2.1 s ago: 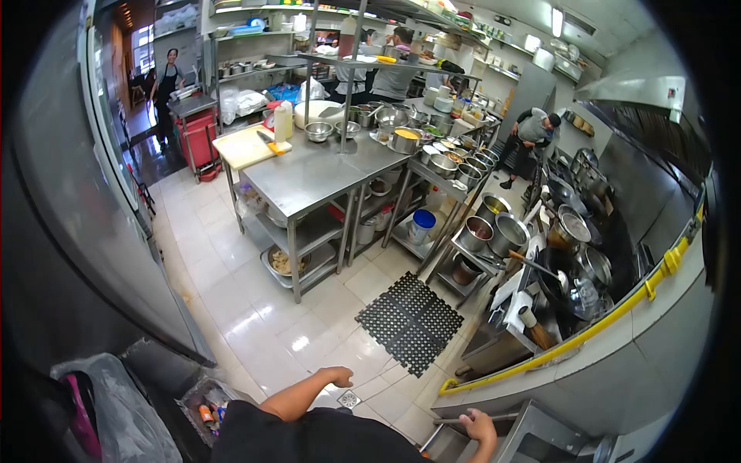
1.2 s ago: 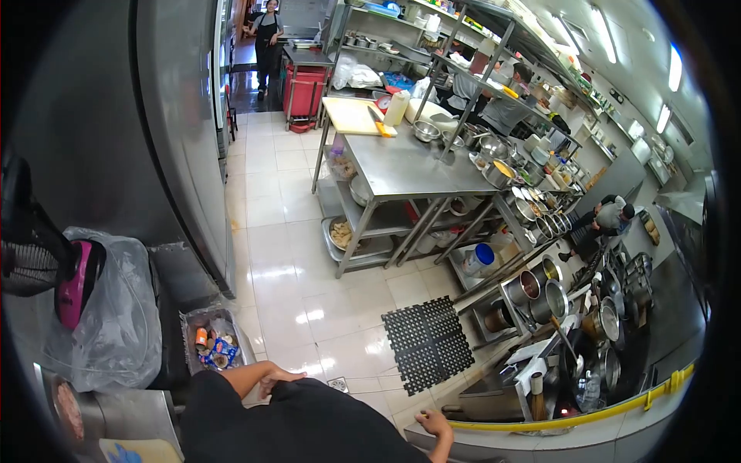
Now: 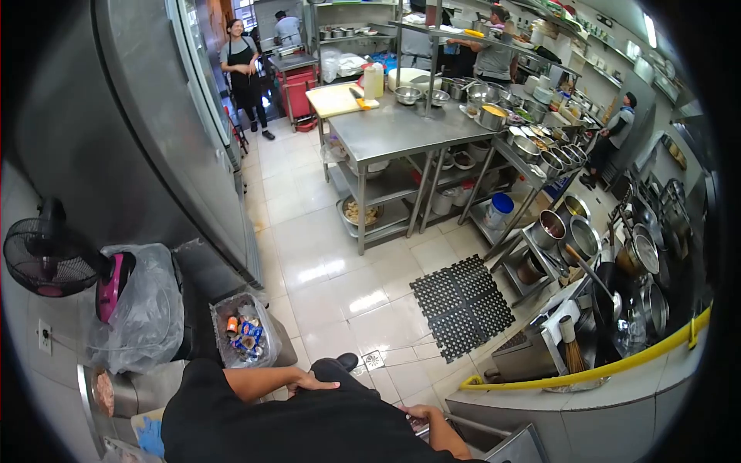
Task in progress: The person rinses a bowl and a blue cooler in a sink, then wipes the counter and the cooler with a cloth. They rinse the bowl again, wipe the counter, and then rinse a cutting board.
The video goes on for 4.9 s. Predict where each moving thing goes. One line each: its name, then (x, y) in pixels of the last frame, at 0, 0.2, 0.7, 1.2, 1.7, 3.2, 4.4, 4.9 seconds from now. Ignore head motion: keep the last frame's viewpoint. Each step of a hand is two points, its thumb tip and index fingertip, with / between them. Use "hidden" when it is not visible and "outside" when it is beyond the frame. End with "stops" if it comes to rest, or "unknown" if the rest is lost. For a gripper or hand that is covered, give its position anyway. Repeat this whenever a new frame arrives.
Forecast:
left hand: (340, 384)/(319, 392) (341, 384)/(315, 388) (334, 392)/(312, 398) (331, 399)/(303, 391) (342, 402)/(325, 411) (334, 396)/(322, 411) stops
right hand: (400, 405)/(401, 420) (399, 410)/(400, 424) (400, 405)/(400, 408) (397, 409)/(394, 413) (403, 422)/(401, 428) (400, 426)/(405, 428) (401, 424)/(409, 422) (402, 418)/(406, 419)

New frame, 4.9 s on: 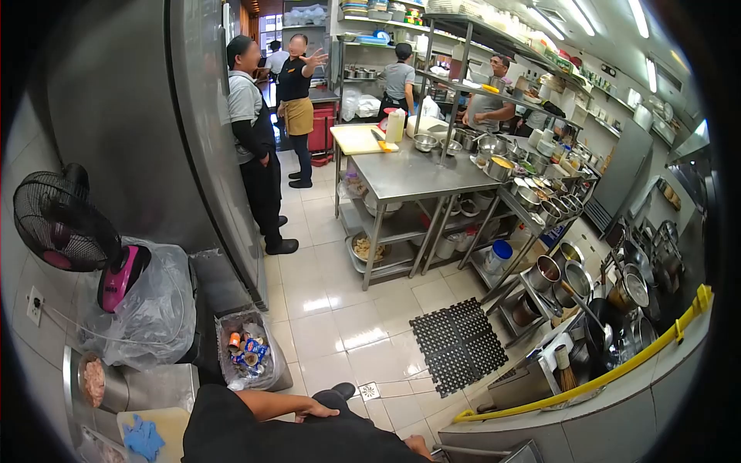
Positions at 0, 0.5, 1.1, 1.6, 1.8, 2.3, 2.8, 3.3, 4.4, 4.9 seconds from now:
left hand: (344, 412)/(329, 429) (314, 414)/(305, 429) (328, 386)/(320, 408) (381, 395)/(374, 410) (405, 380)/(382, 405) (383, 390)/(378, 410) (381, 383)/(376, 406) (384, 378)/(377, 402) (367, 378)/(359, 386) (378, 384)/(371, 401)
right hand: (402, 442)/(406, 443) (403, 315)/(331, 312) (443, 265)/(360, 327) (422, 385)/(433, 389) (425, 387)/(427, 383) (437, 371)/(437, 379) (462, 285)/(415, 300) (607, 286)/(595, 325) (413, 322)/(409, 325) (404, 330)/(395, 342)

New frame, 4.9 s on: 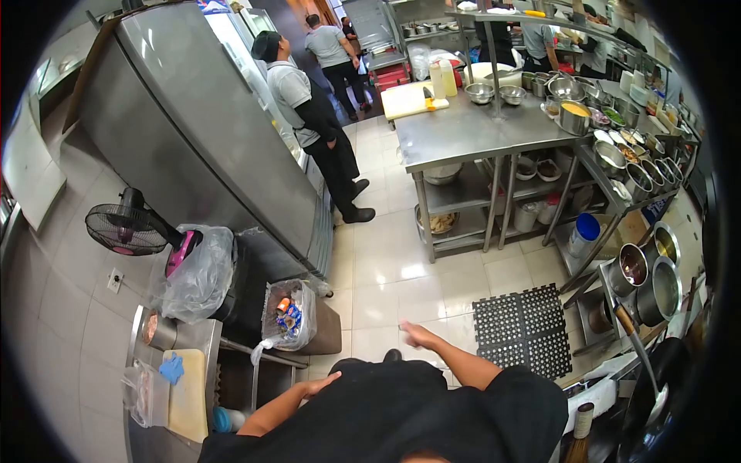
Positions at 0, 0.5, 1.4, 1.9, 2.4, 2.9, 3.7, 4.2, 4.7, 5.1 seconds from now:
left hand: (339, 371)/(343, 386) (358, 367)/(356, 381) (382, 326)/(372, 351) (401, 287)/(372, 297) (397, 335)/(403, 331) (393, 365)/(371, 344) (427, 294)/(424, 276) (411, 360)/(423, 371) (400, 407)/(413, 414) (367, 462)/(369, 461)
right hand: (403, 321)/(399, 331) (517, 456)/(260, 448) (439, 328)/(451, 333) (441, 284)/(442, 297) (458, 358)/(461, 368) (454, 375)/(439, 391) (476, 354)/(456, 356) (349, 441)/(373, 425) outside outside

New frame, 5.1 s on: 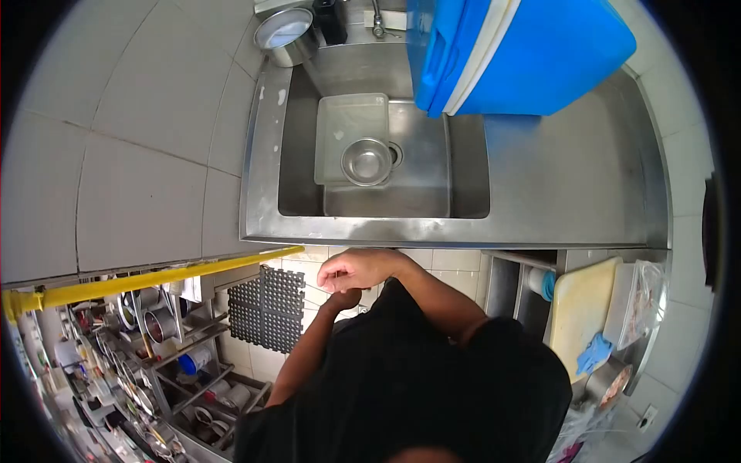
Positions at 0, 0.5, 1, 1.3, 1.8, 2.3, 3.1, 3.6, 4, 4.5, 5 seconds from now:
blue cleaning cloth: (594, 353) (594, 353) (599, 352) (597, 352) (595, 346) (598, 281) (536, 221) (372, 141) (358, 115) (347, 126) (348, 127)
left hand: (360, 284)/(360, 284) (333, 316)/(329, 306) (318, 342)/(335, 331) (333, 301)/(344, 287) (398, 277)/(415, 261) (432, 259)/(440, 251) (364, 292)/(369, 282) (301, 336)/(300, 328) (333, 388)/(336, 389) (328, 369)/(329, 369) (337, 371)/(338, 370)
right hand: (328, 287)/(326, 283) (564, 323)/(567, 313) (595, 352)/(601, 353) (584, 345)/(588, 347) (594, 332)/(596, 333) (591, 252)/(599, 250) (525, 196)/(538, 189) (364, 114)/(373, 106) (341, 108)/(353, 95) (355, 128)/(348, 116) (358, 132)/(354, 124)

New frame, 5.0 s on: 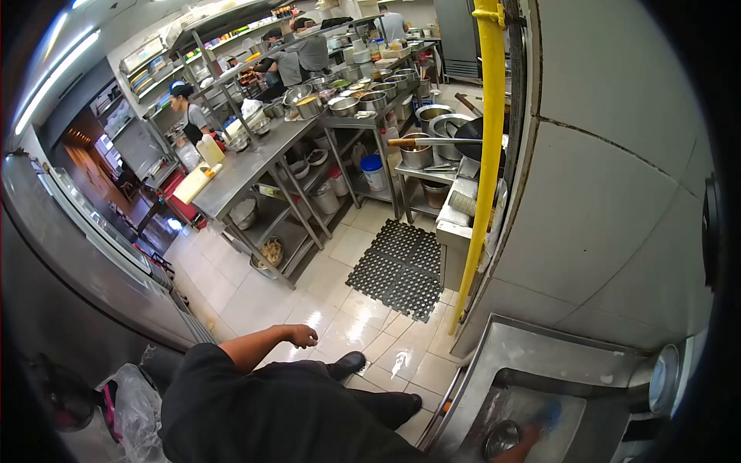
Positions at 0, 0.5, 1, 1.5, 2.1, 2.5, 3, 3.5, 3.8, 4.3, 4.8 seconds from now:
blue cleaning cloth: (548, 414) (550, 413) (568, 442) outside (537, 457) outside (576, 457) (523, 453) (507, 456) outside hidden
left hand: (316, 344)/(316, 341) (337, 349)/(337, 345) (466, 390)/(492, 381) outside/(571, 462) (553, 454)/(552, 444) (532, 462)/(525, 457) (566, 453)/(567, 461) (540, 461)/(542, 460) (535, 453)/(529, 452) outside unknown
right hand: (539, 423)/(548, 420) (538, 420)/(542, 420) (572, 451)/(595, 439) outside outside/(568, 435) (520, 458)/(518, 454) outside (519, 452)/(531, 445) (486, 461)/outside outside unknown

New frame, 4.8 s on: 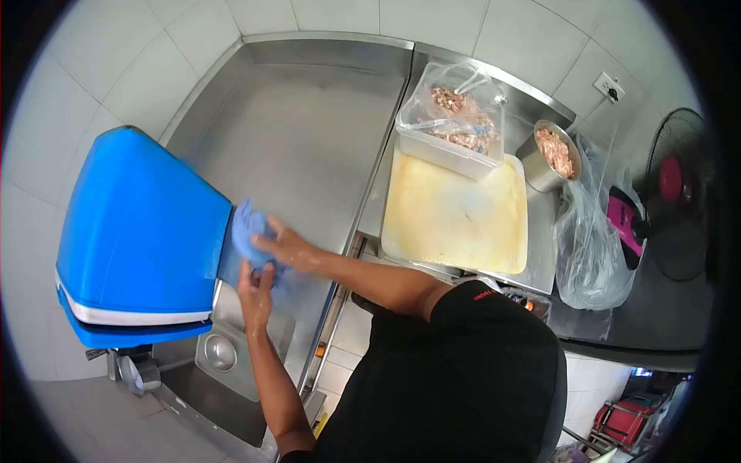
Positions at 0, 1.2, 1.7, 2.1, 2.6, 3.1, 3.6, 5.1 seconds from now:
blue cleaning cloth: (255, 240) (393, 87) (315, 166) (250, 304) (319, 132) (351, 77) (237, 117) (403, 45)
left hand: (272, 270)/(259, 252) (374, 199)/(368, 182) (331, 232)/(311, 218) (267, 317)/(243, 315) (272, 276)/(237, 283) (272, 265)/(236, 275) stops
right hand: (254, 238)/(255, 222) (395, 85)/(384, 76) (336, 181)/(313, 168) (240, 305)/(227, 292) (314, 115)/(319, 108) (345, 84)/(361, 74) (244, 114)/(239, 111) (408, 51)/(415, 48)

